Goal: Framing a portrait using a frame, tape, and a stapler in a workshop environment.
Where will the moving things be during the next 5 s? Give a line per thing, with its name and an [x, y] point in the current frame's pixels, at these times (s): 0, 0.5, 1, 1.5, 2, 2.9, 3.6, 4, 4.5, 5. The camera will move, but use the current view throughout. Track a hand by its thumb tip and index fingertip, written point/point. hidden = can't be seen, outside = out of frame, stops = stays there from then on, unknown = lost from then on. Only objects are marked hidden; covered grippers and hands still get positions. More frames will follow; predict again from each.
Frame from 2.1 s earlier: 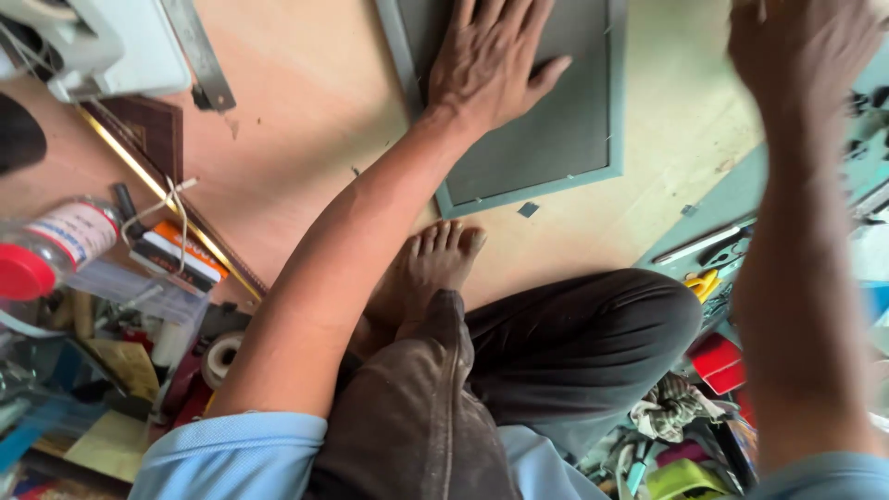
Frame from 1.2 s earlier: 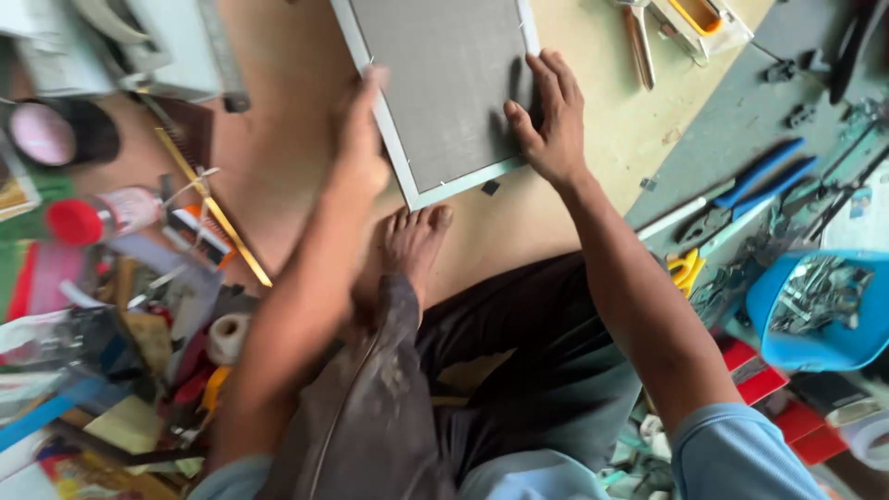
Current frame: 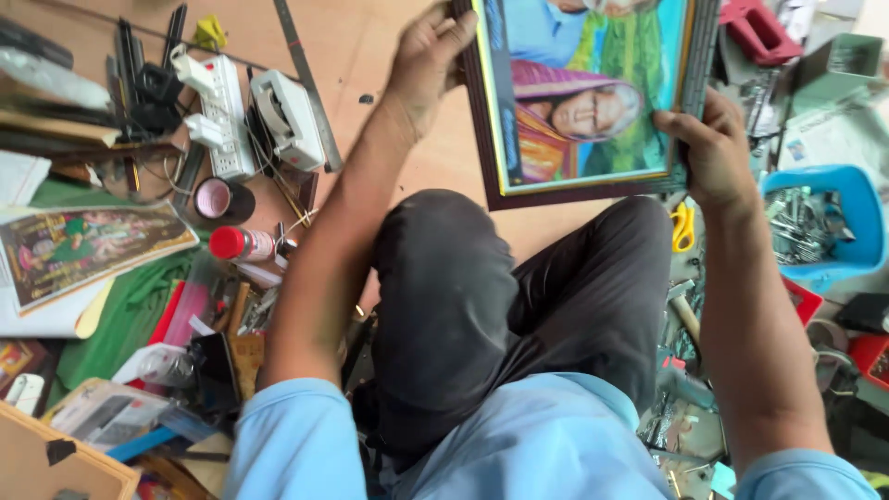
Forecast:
framed portrait: [586, 86] [515, 111] [459, 131] [455, 157] [465, 150] [520, 182] [526, 190] [525, 187] [529, 198] [544, 146]
yellow-handled scissors: [682, 222] [682, 222] [682, 222] [713, 198] [748, 234] [726, 259] [683, 243] [690, 245] [712, 247] [738, 261]
right hand: [665, 125]/[661, 110] [759, 264]/[761, 261] [737, 295]/[741, 295] [705, 220]/[707, 225] [732, 246]/[741, 253] [718, 303]/[708, 278] [664, 291]/[688, 268] [676, 292]/[696, 276] [694, 286]/[703, 273] [709, 296]/[706, 296]

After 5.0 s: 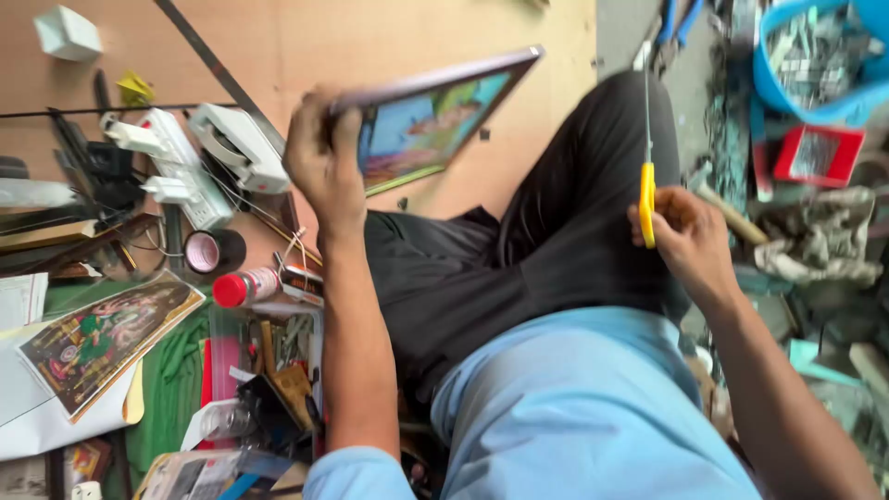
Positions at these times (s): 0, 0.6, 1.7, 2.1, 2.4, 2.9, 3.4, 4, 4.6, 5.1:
framed portrait: [424, 122] [436, 153] [460, 135] [455, 147] [458, 137] [460, 140] [433, 145] [424, 155] [430, 159] [418, 155]
yellow-handled scissors: [647, 169] [595, 170] [701, 195] [651, 167] [619, 161] [605, 164] [611, 159] [588, 169] [570, 177] [681, 160]
left hand: [355, 114]/[340, 93] [337, 184]/[342, 171] [475, 80]/[466, 54] [357, 188]/[346, 176] [391, 166]/[375, 151] [463, 144]/[453, 127] [470, 133]/[463, 120] [357, 182]/[351, 175] [361, 188]/[358, 181] [355, 178]/[350, 170]
right hand: [639, 212]/[638, 213] [612, 228]/[621, 193] [691, 225]/[690, 214] [654, 218]/[656, 200] [621, 212]/[639, 187] [610, 208]/[623, 190] [612, 209]/[614, 204] [595, 220]/[603, 195] [578, 232]/[592, 200] [682, 196]/[704, 175]

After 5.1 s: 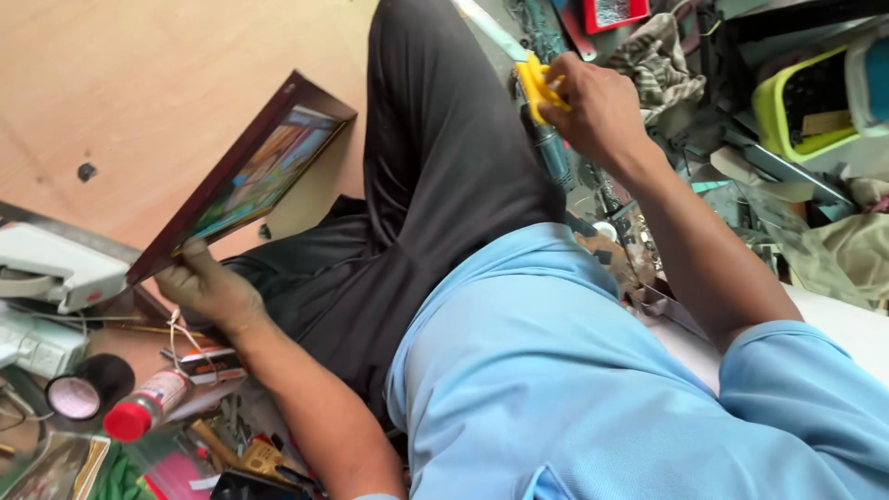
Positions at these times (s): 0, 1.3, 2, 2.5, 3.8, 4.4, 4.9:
framed portrait: [253, 178] [228, 183] [219, 195] [243, 176] [258, 167] [268, 159] [279, 146]
yellow-handled scissors: [528, 67] [601, 59] stops
striped rag: [661, 67] [637, 297] [641, 279] stops
clear plastic sheet: hidden hidden hidden [721, 194] [725, 199] [729, 191] [775, 192]
left hand: [188, 239]/[181, 229] [212, 221]/[198, 212] [211, 229]/[192, 219] [222, 224]/[198, 215] [230, 226]/[207, 214] [229, 222]/[223, 222] [225, 215]/[237, 221]
right hand: [539, 107]/[551, 76] [620, 277]/[608, 280] [666, 62]/[702, 23] [695, 104]/[715, 83] [688, 200]/[681, 177] [677, 165]/[671, 113] [731, 162]/[728, 96]

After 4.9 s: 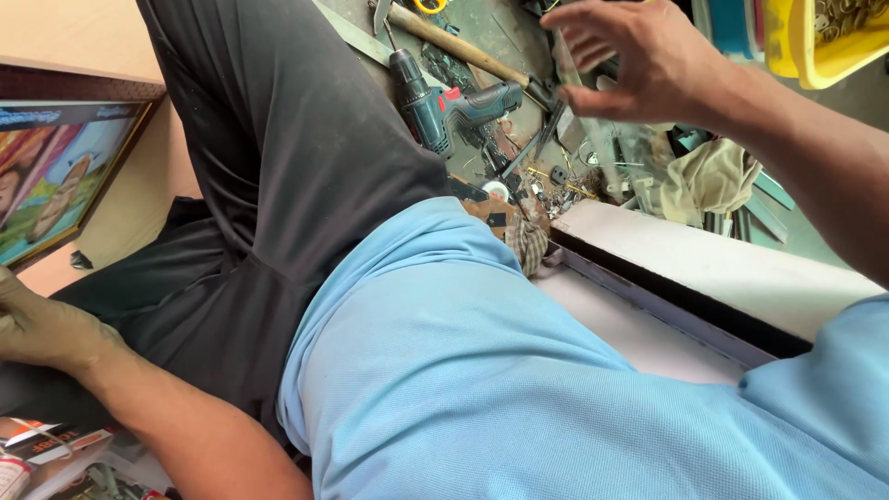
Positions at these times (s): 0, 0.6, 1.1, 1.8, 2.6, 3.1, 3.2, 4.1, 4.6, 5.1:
framed portrait: [56, 169] [61, 176] outside [43, 171] [57, 171] [51, 164] [54, 166] [46, 177] [31, 196] [43, 189]
clear plastic sheet: [604, 118] [579, 100] [552, 134] hidden hidden hidden hidden hidden hidden hidden
left hand: outside/[18, 279] outside/[11, 271] outside outside outside/[22, 278] outside/[3, 271] [4, 283]/[11, 271] outside/[1, 276] outside outside/[5, 278]
right hand: [565, 96]/[545, 27] [557, 104]/[526, 21] [579, 204]/[531, 176] [598, 199]/[571, 189] [601, 148]/[630, 132] [656, 146]/[665, 126] [670, 145]/[676, 135] [807, 225]/[794, 220] [761, 241]/[747, 218] [723, 223]/[732, 196]

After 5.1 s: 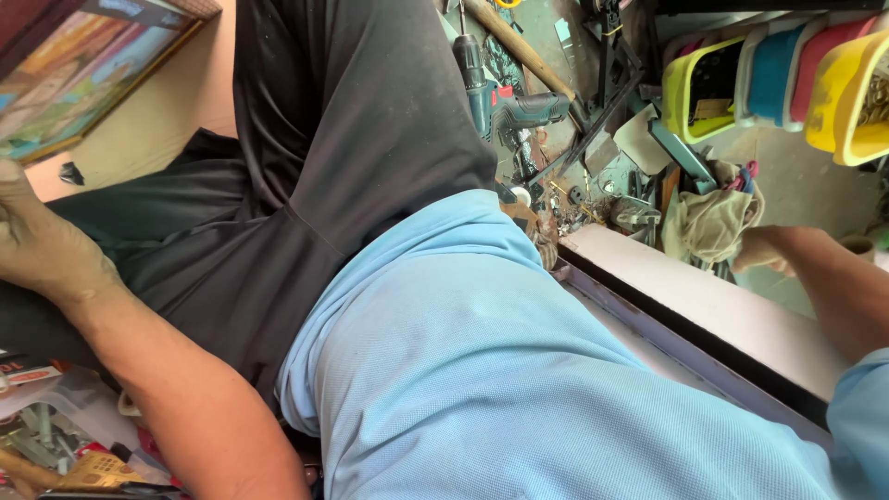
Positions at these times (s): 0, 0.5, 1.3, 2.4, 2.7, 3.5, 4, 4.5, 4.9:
framed portrait: [83, 72] [84, 69] [74, 68] [72, 81] [62, 67] [46, 108] [45, 116] [43, 117] outside
black plastic frame stand: [617, 72] [617, 72] [617, 72] [617, 72] [617, 72] [617, 72] [641, 15] [624, 45] [581, 96]
left hand: outside/[20, 160] [3, 164]/outside outside/[4, 163] [20, 155]/outside [5, 147]/outside [24, 147]/[11, 145] [19, 158]/outside [21, 158]/outside outside
right hand: [732, 276]/[745, 252] [630, 137]/[628, 119] [683, 187]/[686, 189] [613, 115]/[626, 118] [624, 97]/[633, 103] unknown

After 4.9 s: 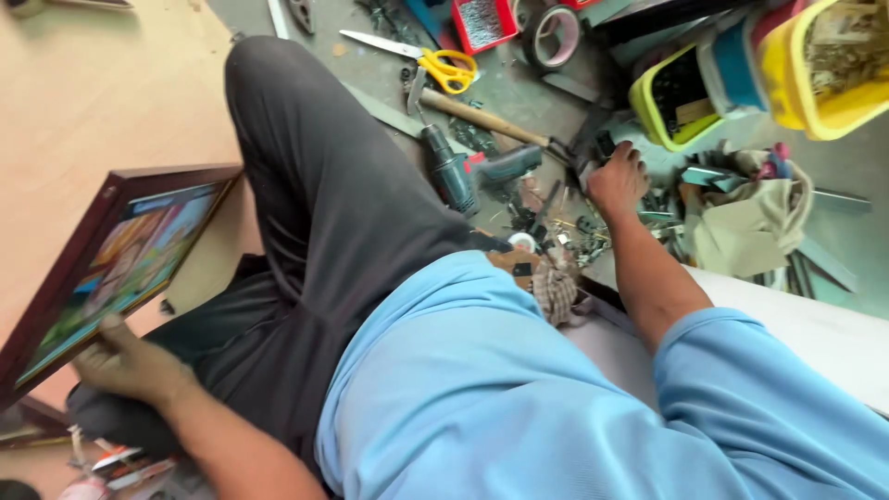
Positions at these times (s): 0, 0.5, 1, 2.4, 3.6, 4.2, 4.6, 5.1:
framed portrait: [122, 271] [160, 275] [162, 284] [205, 269] [142, 304] stops
dark tape roll: [553, 37] [553, 37] [578, 89] [226, 72] [21, 276] outside outside outside
black plastic frame stand: [592, 139] hidden hidden [602, 196] hidden hidden hidden hidden
left hand: [109, 308]/[111, 304] [148, 308]/[140, 305] [151, 313]/[141, 309] [220, 259]/[200, 245] [140, 233]/[144, 222] [105, 268]/[105, 250] [139, 247]/[137, 232] [100, 256]/[102, 234]
right hand: [610, 167]/[637, 140] [598, 109]/[608, 80] [573, 103]/[588, 97] [349, 87]/[346, 78] [134, 222]/[113, 169] [51, 194]/[61, 218] [63, 193]/[99, 204] [69, 205]/[84, 201]

